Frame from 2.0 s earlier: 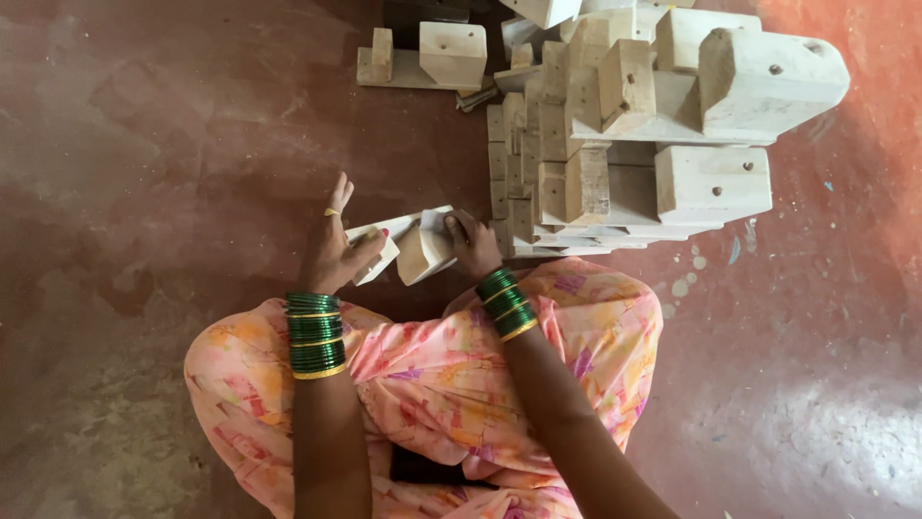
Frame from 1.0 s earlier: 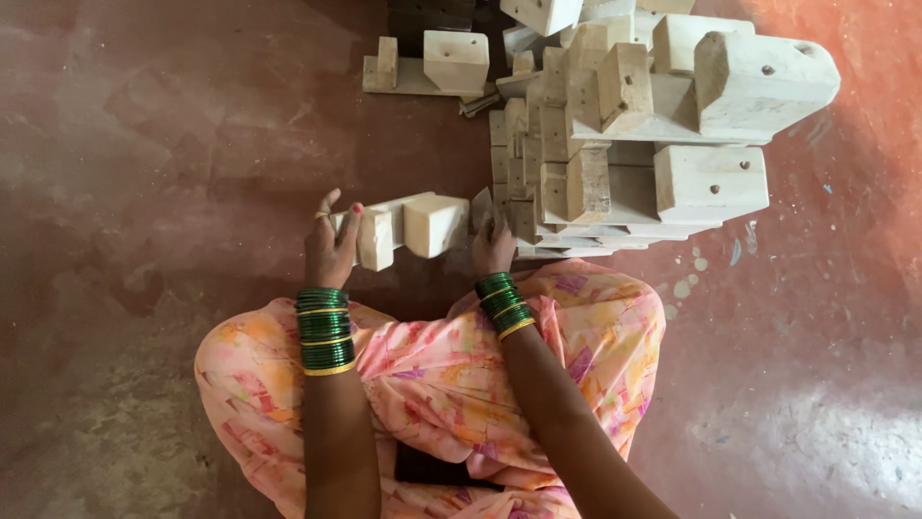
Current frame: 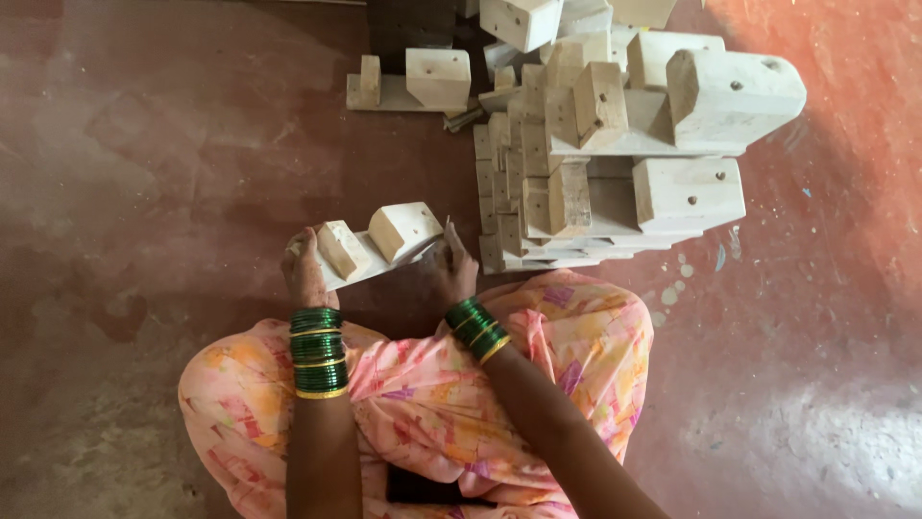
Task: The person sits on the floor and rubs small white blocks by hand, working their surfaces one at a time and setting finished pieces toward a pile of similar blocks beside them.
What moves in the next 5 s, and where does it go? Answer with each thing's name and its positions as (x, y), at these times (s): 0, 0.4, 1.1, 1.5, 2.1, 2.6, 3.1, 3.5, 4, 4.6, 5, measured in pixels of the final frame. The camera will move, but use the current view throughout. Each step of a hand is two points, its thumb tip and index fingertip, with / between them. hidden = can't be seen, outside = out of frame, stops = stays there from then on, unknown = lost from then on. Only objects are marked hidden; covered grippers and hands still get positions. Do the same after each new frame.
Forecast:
white wooden piece with two raised blocks: (376, 245) (380, 245) (379, 247) (379, 249) (381, 246) (391, 248) (406, 252) (403, 250) (399, 246) (400, 247) (407, 246)
small gray piece of sandpaper: (448, 235) (454, 233) (453, 225) (427, 231) (431, 226) (442, 237) (406, 237) (436, 279) (428, 283) (447, 242) (399, 247)
left hand: (306, 229)/(314, 230) (318, 223)/(323, 218) (320, 225)/(324, 219) (318, 228)/(323, 223) (325, 225)/(329, 219) (330, 220)/(358, 221) (352, 221)/(379, 213) (342, 223)/(371, 217) (339, 221)/(366, 216) (343, 225)/(366, 217) (352, 218)/(374, 212)
right hand: (437, 253)/(449, 224) (447, 243)/(451, 235) (463, 238)/(460, 219) (438, 250)/(425, 224) (434, 255)/(432, 223) (457, 257)/(454, 224) (428, 289)/(406, 258) (451, 289)/(425, 262) (433, 279)/(427, 262) (461, 286)/(452, 245) (424, 290)/(394, 256)

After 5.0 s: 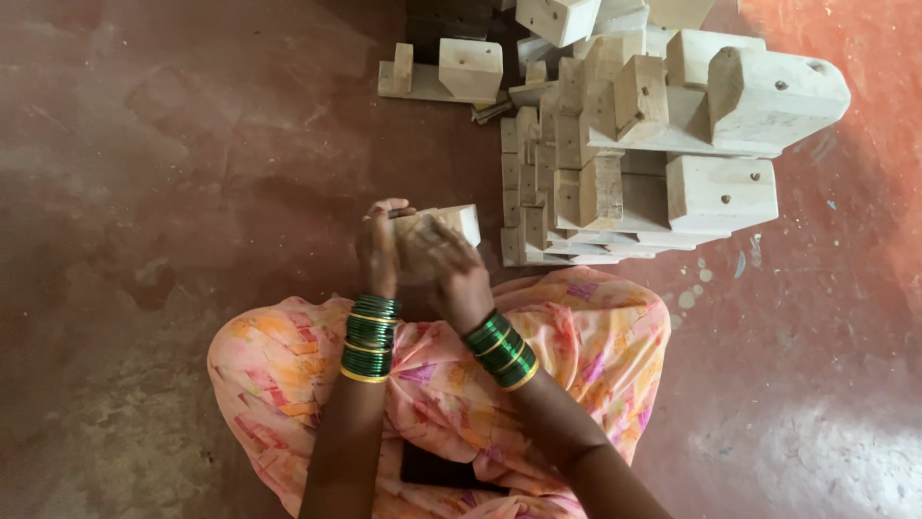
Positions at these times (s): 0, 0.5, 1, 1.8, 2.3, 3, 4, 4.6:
white wooden piece with two raised blocks: (428, 235) (424, 238) (413, 235) (414, 228) (424, 244) (418, 237) (411, 234) (400, 234)
small gray piece of sandpaper: (422, 234) (450, 214) (449, 240) (403, 245) (424, 218) (429, 241) (435, 208) (447, 229)
left hand: (375, 204)/(396, 199) (372, 211)/(396, 209) (358, 212)/(378, 208) (355, 208)/(378, 198) (387, 215)/(404, 200) (359, 210)/(380, 195) (365, 208)/(370, 201) (339, 208)/(343, 198)
right hand: (444, 278)/(418, 242) (463, 244)/(456, 220) (466, 249)/(461, 233) (426, 287)/(397, 244) (428, 218)/(427, 209) (426, 263)/(423, 267) (456, 236)/(449, 211) (453, 253)/(452, 231)

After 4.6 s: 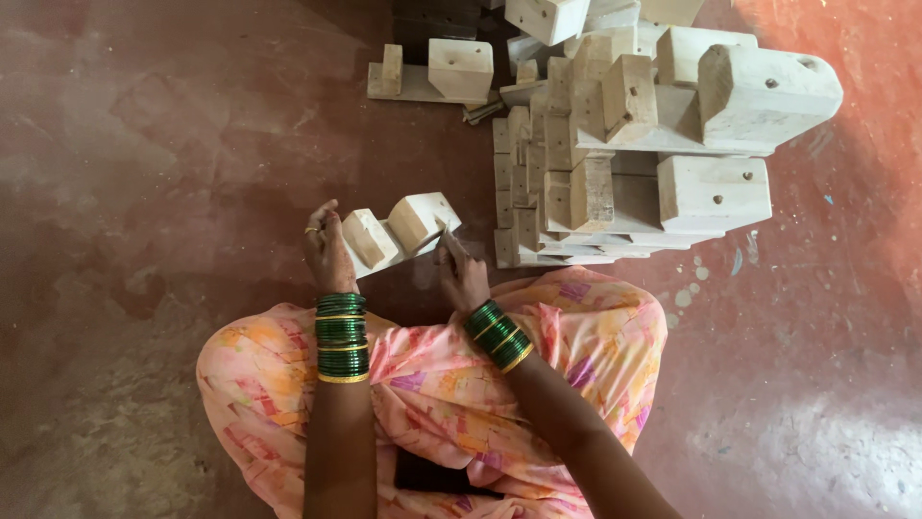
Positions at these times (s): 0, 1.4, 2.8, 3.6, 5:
white wooden piece with two raised blocks: (393, 236) (404, 241) (417, 249) (403, 247) (400, 246)
small gray piece of sandpaper: (441, 231) (468, 233) (464, 222) (478, 241) (479, 233)
left hand: (331, 212)/(335, 201) (347, 217)/(349, 204) (370, 211)/(383, 197) (335, 207)/(342, 193) (344, 211)/(339, 209)
right hand: (448, 255)/(446, 233) (465, 234)/(463, 213) (471, 218)/(459, 211) (468, 236)/(462, 227) (470, 225)/(462, 216)

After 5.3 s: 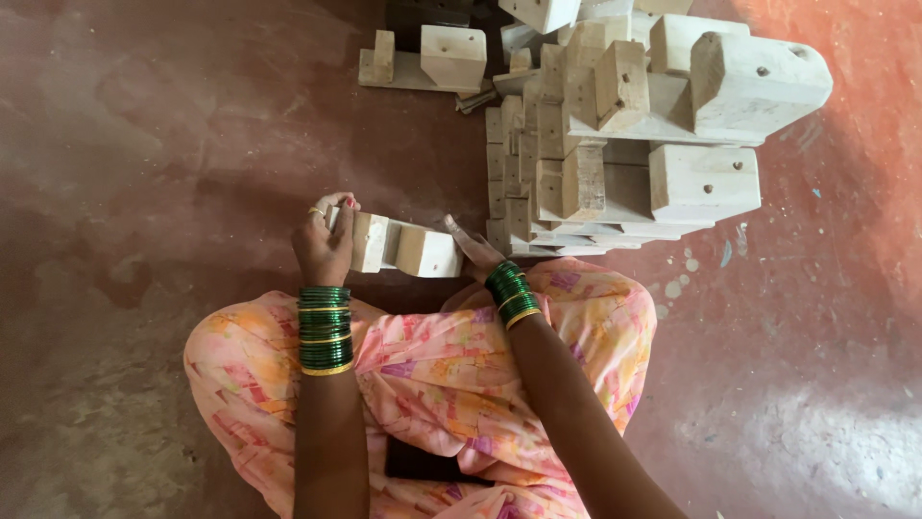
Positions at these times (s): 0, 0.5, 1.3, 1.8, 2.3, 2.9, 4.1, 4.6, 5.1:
white wooden piece with two raised blocks: (395, 244) (401, 237) (389, 240) (386, 241) (388, 237) (378, 220) (380, 238) stops
small gray piece of sandpaper: (457, 231) (457, 226) (460, 220) (457, 225) (465, 233) (465, 214) (440, 237) (428, 229) (440, 230)
left hand: (349, 200)/(348, 195) (347, 196)/(352, 186) (300, 231)/(271, 236) (309, 227)/(270, 240) (303, 217)/(281, 218) (297, 204)/(305, 192) (324, 196)/(333, 192) (355, 214)/(321, 187) (373, 232)/(343, 167)
right hand: (450, 221)/(438, 227) (456, 216)/(451, 217) (451, 219)/(451, 204) (449, 219)/(447, 208) (440, 233)/(443, 208) (461, 213)/(465, 198) (425, 263)/(436, 224) (438, 253)/(428, 223) (453, 234)/(439, 224)

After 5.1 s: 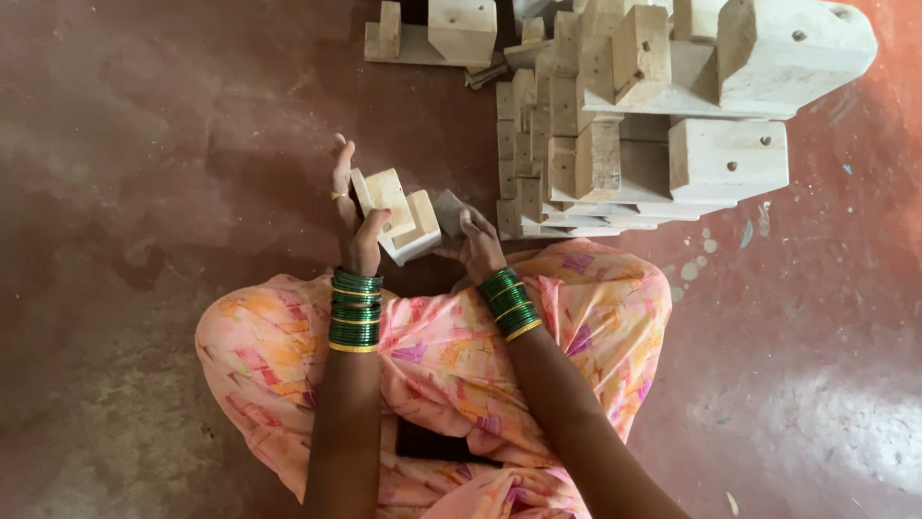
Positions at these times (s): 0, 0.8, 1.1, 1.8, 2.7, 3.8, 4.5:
white wooden piece with two raised blocks: (395, 219) (371, 217) (389, 201) (397, 210) (402, 213) (409, 225) (420, 225)
small gray piece of sandpaper: (449, 211) (445, 214) (477, 202) (470, 219) (466, 217) (454, 206) (453, 210)
left hand: (381, 214)/(350, 147) (326, 198)/(314, 160) (326, 197)/(321, 153) (325, 168)/(327, 160) (347, 173)/(348, 164) (380, 182)/(379, 170) (391, 184)/(385, 171)
right hand: (463, 215)/(449, 205) (444, 220)/(434, 225) (481, 207)/(480, 199) (441, 221)/(447, 223) (451, 211)/(441, 198) (462, 200)/(458, 191) (456, 206)/(443, 208)

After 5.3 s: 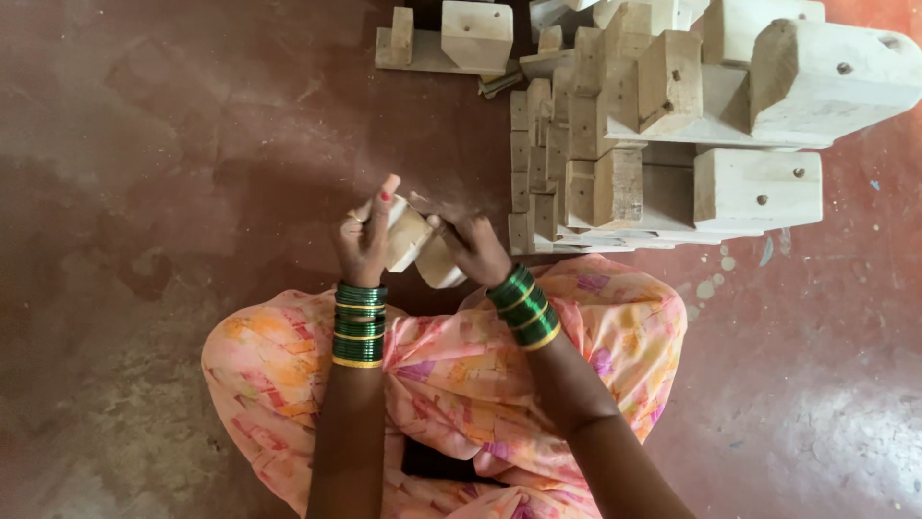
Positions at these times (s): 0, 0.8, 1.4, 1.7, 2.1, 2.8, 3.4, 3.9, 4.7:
white wooden piece with two raised blocks: (419, 244) (412, 228) (407, 231) (415, 222) (408, 226) (403, 213) stops
small gray piece of sandpaper: (425, 206) (454, 221) (439, 215) (478, 198) (442, 200) (433, 193) (427, 187) (472, 204) (462, 203)
left hand: (385, 194)/(387, 180) (355, 182)/(360, 172) (339, 182)/(349, 170) (352, 181)/(364, 166) (370, 188)/(374, 173) (372, 183)/(377, 170) (368, 186)/(370, 180) (344, 188)/(345, 176) (355, 184)/(338, 167)
right hand: (437, 226)/(423, 205) (462, 218)/(458, 214) (456, 227)/(450, 221) (483, 201)/(481, 189) (431, 201)/(423, 190) (414, 228)/(398, 188) (442, 190)/(432, 177) (471, 221)/(469, 198) (463, 216)/(460, 198)

